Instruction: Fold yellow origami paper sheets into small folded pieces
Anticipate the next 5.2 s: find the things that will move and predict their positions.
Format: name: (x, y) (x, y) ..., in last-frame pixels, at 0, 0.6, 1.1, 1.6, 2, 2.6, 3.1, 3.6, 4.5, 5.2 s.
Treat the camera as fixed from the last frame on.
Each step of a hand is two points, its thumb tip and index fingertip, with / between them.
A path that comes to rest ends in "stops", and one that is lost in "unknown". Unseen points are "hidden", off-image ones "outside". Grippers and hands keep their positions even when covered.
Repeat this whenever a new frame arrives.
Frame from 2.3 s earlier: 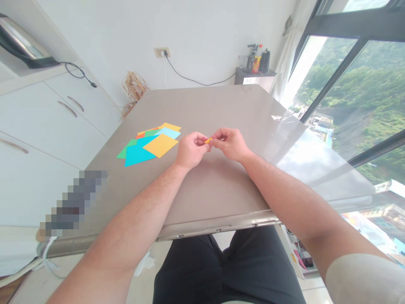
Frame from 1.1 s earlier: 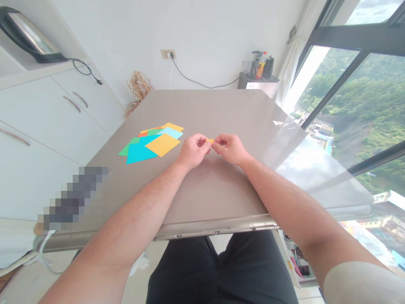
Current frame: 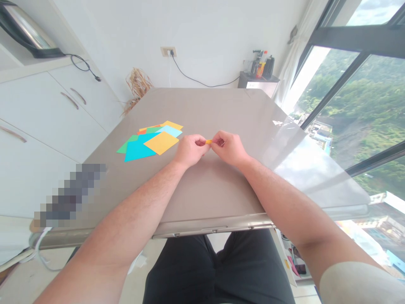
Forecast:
left hand: (211, 146)/(208, 147) (212, 143)/(210, 148) (210, 144)/(211, 150) (209, 145)/(208, 151) (207, 145)/(207, 151) (208, 145)/(207, 145) (208, 147)/(207, 148) (210, 143)/(208, 145) (209, 142)/(208, 146) (211, 140)/(207, 136)
right hand: (214, 146)/(215, 147) (216, 145)/(217, 149) (216, 144)/(217, 148) (217, 144)/(216, 150) (216, 144)/(215, 151) (215, 145)/(214, 147) (214, 144)/(214, 151) (212, 141)/(207, 146) (210, 143)/(206, 146) (212, 141)/(211, 142)

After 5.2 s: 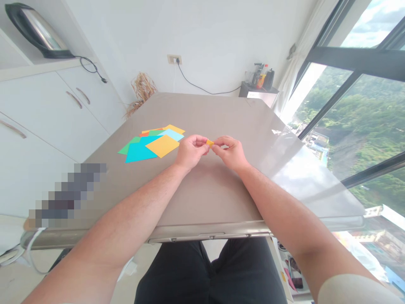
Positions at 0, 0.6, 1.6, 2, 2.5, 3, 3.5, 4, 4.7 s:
left hand: (212, 146)/(209, 142) (212, 147)/(211, 152) (209, 150)/(207, 155) (211, 148)/(210, 152) (209, 147)/(210, 151) (206, 144)/(207, 146) (211, 147)/(211, 149) (209, 151)/(206, 154) (210, 153)/(208, 159)
right hand: (213, 147)/(212, 148) (215, 148)/(215, 152) (213, 149)/(211, 153) (214, 148)/(212, 153) (214, 146)/(210, 154) (214, 146)/(208, 146) (215, 147)/(212, 149) (217, 150)/(216, 153) (218, 152)/(219, 158)

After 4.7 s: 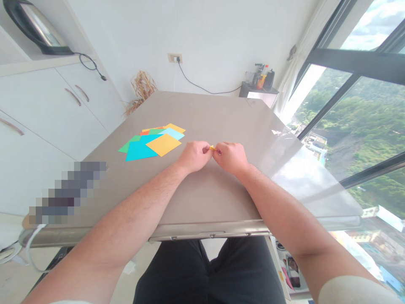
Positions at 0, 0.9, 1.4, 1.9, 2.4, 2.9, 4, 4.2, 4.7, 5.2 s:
small folded yellow paper: (212, 149) (207, 142) (209, 144) (210, 140) (211, 143) (212, 145) (213, 153) (212, 150) (211, 144) (209, 141)
left hand: (211, 152)/(209, 159) (211, 145)/(211, 149) (210, 142)/(211, 146) (215, 140)/(212, 143) (216, 143)/(211, 147) (211, 145)/(211, 141) (210, 150)/(210, 150) (209, 148)/(208, 147) (206, 140)/(201, 139) (207, 138)/(200, 139)
right hand: (219, 151)/(220, 157) (214, 145)/(206, 148) (217, 146)/(206, 147) (214, 144)/(214, 145) (212, 148)/(214, 150) (214, 143)/(218, 150) (214, 150)/(214, 152) (215, 149)/(216, 149) (217, 147)/(218, 144) (213, 144)/(219, 145)

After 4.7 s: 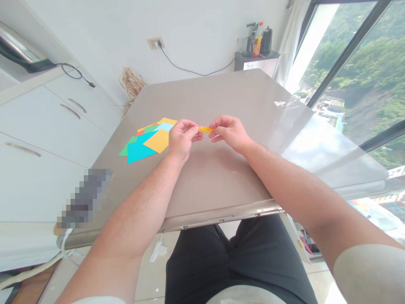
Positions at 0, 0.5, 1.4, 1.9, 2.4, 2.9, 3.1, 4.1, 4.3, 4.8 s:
left hand: (200, 127)/(194, 127) (200, 124)/(194, 127) (208, 129)/(204, 130) (205, 129)/(202, 130) (207, 128)/(204, 129) (206, 129)/(205, 131) (207, 129)/(207, 131) (204, 123)/(204, 123) (204, 125)/(204, 122) (205, 130)/(207, 124)
right hand: (212, 132)/(213, 129) (208, 130)/(215, 130) (207, 132)/(209, 126) (205, 133)/(208, 135) (205, 134)/(210, 137) (205, 135)/(211, 138) (205, 133)/(212, 137) (210, 130)/(208, 134) stops

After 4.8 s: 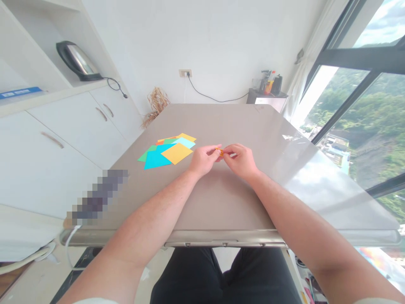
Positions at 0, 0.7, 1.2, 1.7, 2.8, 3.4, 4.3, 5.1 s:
small folded yellow paper: (221, 153) (223, 154) (222, 152) (224, 154) (266, 130) (304, 143) (309, 143) (306, 143)
left hand: (221, 151)/(222, 146) (222, 152)/(227, 150) (219, 150)/(224, 151) (221, 150)/(225, 151) (228, 162)/(229, 163) (231, 168)/(230, 168) stops
right hand: (226, 155)/(222, 155) (225, 154)/(224, 159) (224, 154)/(225, 159) (226, 154)/(227, 161) (274, 135)/(270, 136) (313, 147)/(308, 147) (316, 147)/(312, 145) (313, 146)/(309, 147)

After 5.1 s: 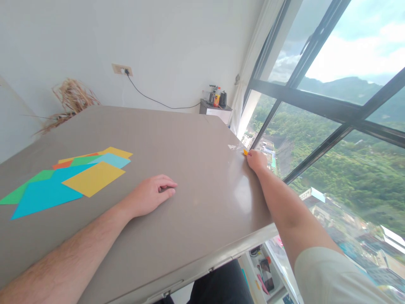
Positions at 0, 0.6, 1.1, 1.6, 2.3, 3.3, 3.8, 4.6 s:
small folded yellow paper: (246, 153) (237, 149) (168, 172) (169, 176) (167, 177) (170, 172) (172, 169) (246, 154)
left hand: (176, 190)/(178, 188) (175, 185)/(176, 183) (167, 174)/(161, 172) (166, 179)/(167, 171) (168, 176)/(168, 170) (172, 175)/(171, 170) (167, 173)/(166, 166) (173, 179)/(171, 178)
right hand: (251, 155)/(248, 156) (242, 155)/(239, 157) (171, 181)/(172, 186) (173, 179)/(169, 177) (175, 177)/(172, 180) (175, 176)/(173, 184) (182, 173)/(179, 181) (252, 158)/(249, 156)

